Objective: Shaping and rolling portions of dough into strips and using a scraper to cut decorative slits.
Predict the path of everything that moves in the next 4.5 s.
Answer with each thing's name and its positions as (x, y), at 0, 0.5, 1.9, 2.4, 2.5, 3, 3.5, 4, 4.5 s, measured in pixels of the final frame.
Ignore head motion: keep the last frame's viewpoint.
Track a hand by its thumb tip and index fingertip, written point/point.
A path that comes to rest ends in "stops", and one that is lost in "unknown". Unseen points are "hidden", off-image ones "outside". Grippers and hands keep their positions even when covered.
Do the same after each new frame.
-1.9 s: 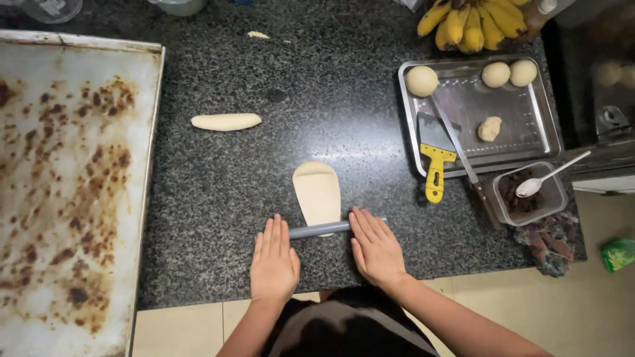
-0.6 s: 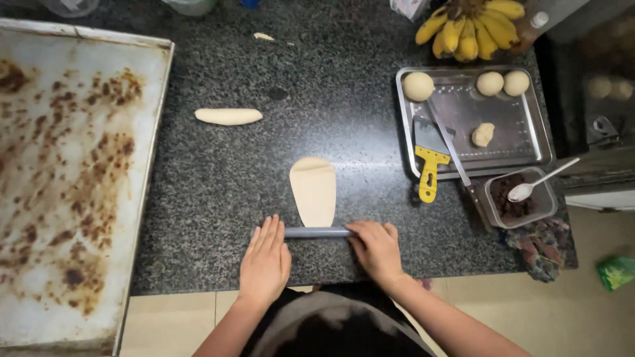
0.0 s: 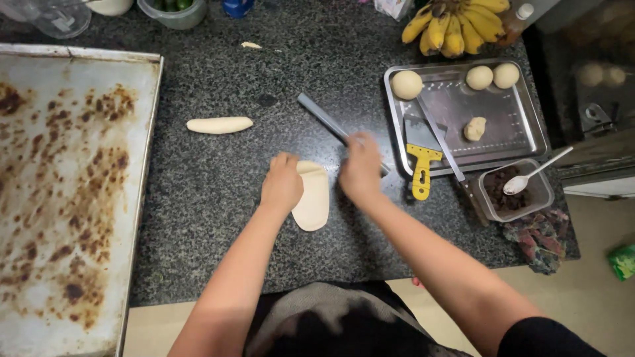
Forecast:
portion of pale dough: (310, 195) (306, 183) (309, 197) (309, 194) (311, 197) (315, 198) (318, 203) (320, 205) (321, 219)
left hand: (293, 177)/(296, 162) (312, 207)/(308, 183) (307, 211)/(306, 188) (312, 220)/(311, 198) (308, 219)/(309, 199) (318, 229)/(320, 206) (316, 226)/(320, 204) (320, 237)/(320, 214) (321, 252)/(324, 231)
right hand: (351, 158)/(348, 141) (321, 203)/(312, 182) (328, 204)/(314, 185) (328, 217)/(314, 200) (332, 212)/(315, 197) (328, 227)/(320, 206) (337, 229)/(324, 203) (340, 231)/(327, 214) (324, 252)/(322, 229)

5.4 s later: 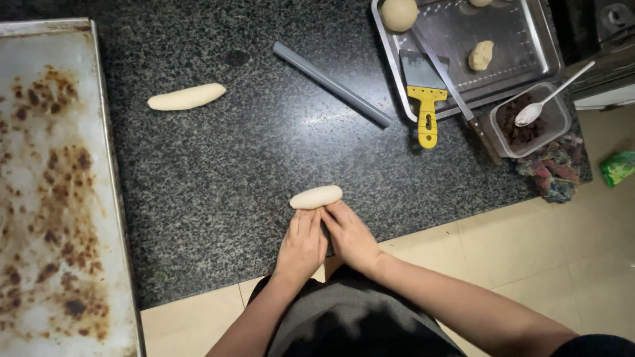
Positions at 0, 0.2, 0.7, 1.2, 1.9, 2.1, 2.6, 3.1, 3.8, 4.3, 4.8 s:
portion of pale dough: (316, 197) (316, 200) (300, 175) (296, 178) (291, 182) (289, 183) (306, 209) (250, 174) (185, 125) (201, 122) (201, 122)
portion of pale dough: (480, 2) (480, 2) (480, 2) (480, 2) (480, 2) (480, 2) (480, 2) (480, 2) (480, 2) (480, 2) outside
left hand: (320, 229)/(320, 208) (313, 222)/(314, 203) (304, 183)/(299, 160) (299, 161)/(280, 136) (290, 131)/(287, 131) (302, 192)/(293, 157) (298, 234)/(300, 202) (220, 203)/(225, 184) (155, 145)/(149, 122) (207, 185)/(193, 159) (299, 193)/(286, 171)
right hand: (328, 223)/(318, 208) (336, 218)/(326, 207) (313, 183)/(299, 156) (293, 161)/(294, 134) (279, 135)/(282, 127) (295, 188)/(291, 156) (318, 229)/(305, 195) (268, 184)/(258, 164) (214, 128)/(203, 108) (333, 87)/(329, 71) (473, 3)/outside

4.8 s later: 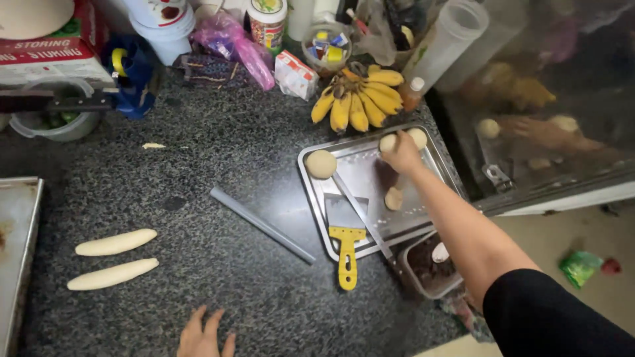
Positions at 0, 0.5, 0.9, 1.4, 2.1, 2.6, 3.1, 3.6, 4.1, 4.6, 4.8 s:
gray rolling pin: (263, 225) (263, 225) (263, 225) (263, 225) (244, 274) (239, 291) (237, 276) (239, 311) (241, 343) (229, 278) (230, 295)
portion of pale dough: (391, 144) (387, 153) (334, 236) (244, 308) (240, 294) (244, 288) (242, 285) (243, 291) (247, 302) (242, 299) (240, 299)
left hand: (232, 339)/(220, 313) (238, 341)/(226, 314) (293, 289)/(296, 273) (247, 308)/(240, 303) (203, 306)/(176, 294) (202, 291)/(190, 260) (202, 260)/(184, 224) (213, 320)/(202, 293) outside/(213, 334) (187, 246)/(166, 219) (199, 284)/(178, 254)
right hand: (383, 156)/(399, 131) (378, 163)/(388, 142) (335, 253)/(333, 218) (276, 299)/(274, 259) (278, 289)/(265, 273) (249, 270)/(258, 243) (244, 240)/(249, 210) (266, 308)/(268, 275) (286, 350)/(279, 319) (250, 232)/(260, 197) (261, 265)/(270, 231)

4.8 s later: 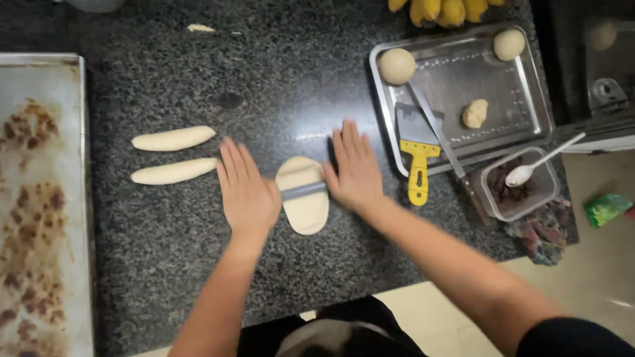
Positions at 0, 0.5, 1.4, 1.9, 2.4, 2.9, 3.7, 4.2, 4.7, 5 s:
gray rolling pin: (304, 189) (330, 258) (360, 142) stops
left hand: (264, 177)/(242, 144) (291, 269)/(279, 243) (301, 183)/(294, 163) (312, 216)/(308, 187) (304, 209)/(301, 184) (303, 217)/(299, 189) (309, 223)/(306, 198) (292, 215)/(295, 194) (306, 225)/(305, 201) (302, 219)/(302, 200)
right hand: (324, 164)/(335, 130) (369, 247)/(363, 232) (325, 174)/(306, 155) (319, 207)/(312, 192) (319, 198)/(308, 180) (316, 208)/(305, 191) (321, 222)/(309, 202) (327, 209)/(313, 190) (318, 228)/(309, 204) (318, 220)/(308, 210)

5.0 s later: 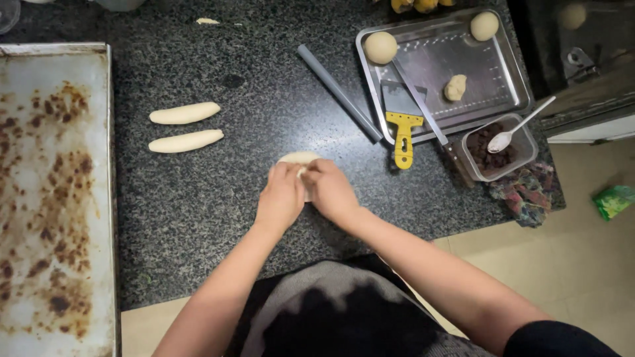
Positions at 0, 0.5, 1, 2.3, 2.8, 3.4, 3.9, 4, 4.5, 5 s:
portion of pale dough: (300, 167) (303, 168) (308, 179) (311, 183) (312, 186) (314, 194) hidden hidden hidden hidden
left hand: (298, 184)/(298, 169) (306, 196)/(308, 174) (295, 191)/(301, 174) (311, 218)/(313, 193) (309, 214)/(311, 188) (310, 215)/(316, 206) (332, 227)/(314, 193) (319, 184)/(307, 159) (310, 181)/(299, 152) (310, 178)/(293, 149)
right hand: (312, 183)/(303, 175) (320, 195)/(308, 172) (333, 183)/(316, 168) (321, 212)/(313, 191) (333, 209)/(321, 185) (335, 212)/(320, 204) (315, 226)/(312, 197) (313, 189)/(316, 159) (301, 181)/(304, 155) (302, 173)/(302, 150)

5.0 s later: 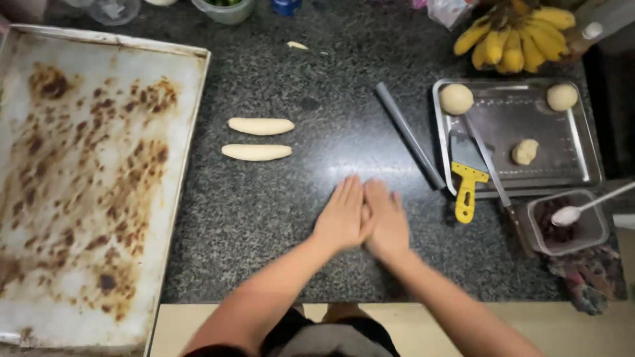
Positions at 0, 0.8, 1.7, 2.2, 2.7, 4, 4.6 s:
gray rolling pin: (410, 136) (410, 136) (410, 136) (410, 136) (410, 136) (410, 136) (422, 154)
portion of pale dough: hidden (340, 267) (263, 178) stops
portion of pale dough: (562, 97) (562, 97) (562, 97) (562, 97) (566, 96) (383, 198) (378, 201)
left hand: (373, 216)/(361, 184) (311, 279)/(321, 264) (241, 194)/(248, 176) (304, 209)/(305, 174) (355, 216)/(333, 169) (368, 197)/(366, 181) (407, 206)/(384, 177)
right hand: (362, 208)/(366, 186) (351, 284)/(349, 266) (297, 193)/(300, 174) (471, 172)/(468, 164) (554, 105)/(576, 90) (413, 163)/(418, 149) (424, 195)/(433, 177)

